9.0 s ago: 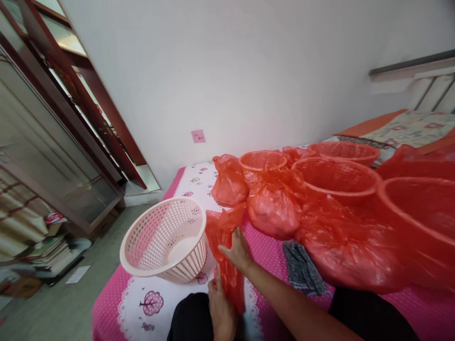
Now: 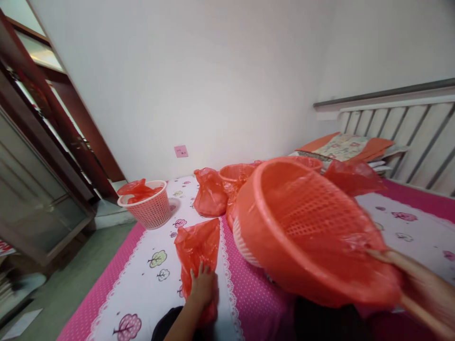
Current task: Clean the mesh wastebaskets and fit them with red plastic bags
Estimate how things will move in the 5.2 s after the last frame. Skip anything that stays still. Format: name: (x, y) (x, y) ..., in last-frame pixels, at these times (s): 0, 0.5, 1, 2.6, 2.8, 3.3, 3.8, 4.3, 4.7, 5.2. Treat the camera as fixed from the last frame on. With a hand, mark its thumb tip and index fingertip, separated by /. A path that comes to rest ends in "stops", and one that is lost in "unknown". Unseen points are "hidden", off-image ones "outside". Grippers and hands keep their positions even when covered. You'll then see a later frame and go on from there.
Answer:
white mesh wastebasket: hidden (238, 262) (238, 267) (235, 273) (235, 273) (237, 276) (236, 277) (236, 278) (244, 300) (244, 300)
red plastic liner bag: hidden (239, 266) (238, 271) (246, 262) (248, 259) (243, 257) (241, 258) (249, 258) (246, 260) (250, 249)

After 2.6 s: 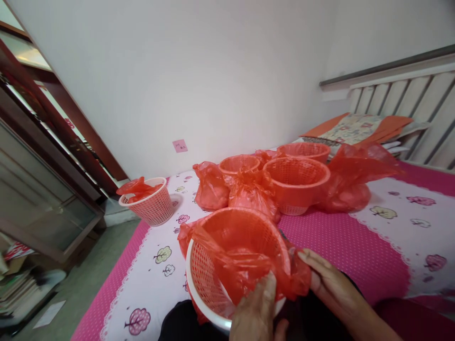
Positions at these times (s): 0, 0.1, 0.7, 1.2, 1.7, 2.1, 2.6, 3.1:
white mesh wastebasket: (236, 272) (236, 272) (238, 275) (239, 274) (235, 280) (243, 308) stops
red plastic liner bag: (249, 258) (251, 256) (244, 256) (243, 254) (250, 257) (248, 259) (251, 248) (249, 289)
left hand: (272, 323)/(273, 276) (273, 329)/(273, 273) (272, 335)/(276, 277) (268, 330)/(271, 282) (244, 303)/(244, 269) (202, 264)/(208, 263) (177, 251)/(176, 242) (195, 249)/(189, 233)
right hand: (297, 252)/(297, 258) (305, 238)/(307, 242) (277, 207)/(275, 212) (244, 204)/(250, 204) (243, 199)/(243, 196) (261, 190)/(264, 188) (280, 183)/(284, 180) (232, 234)/(229, 225)

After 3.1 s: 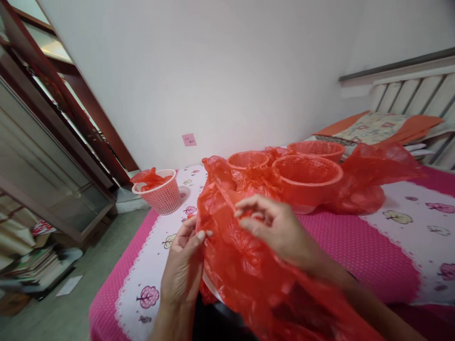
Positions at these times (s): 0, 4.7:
red plastic liner bag: (256, 270) (231, 252)
left hand: (206, 232)/(200, 218) (164, 283)/(165, 285)
right hand: (242, 220)/(239, 213) (303, 212)/(299, 213)

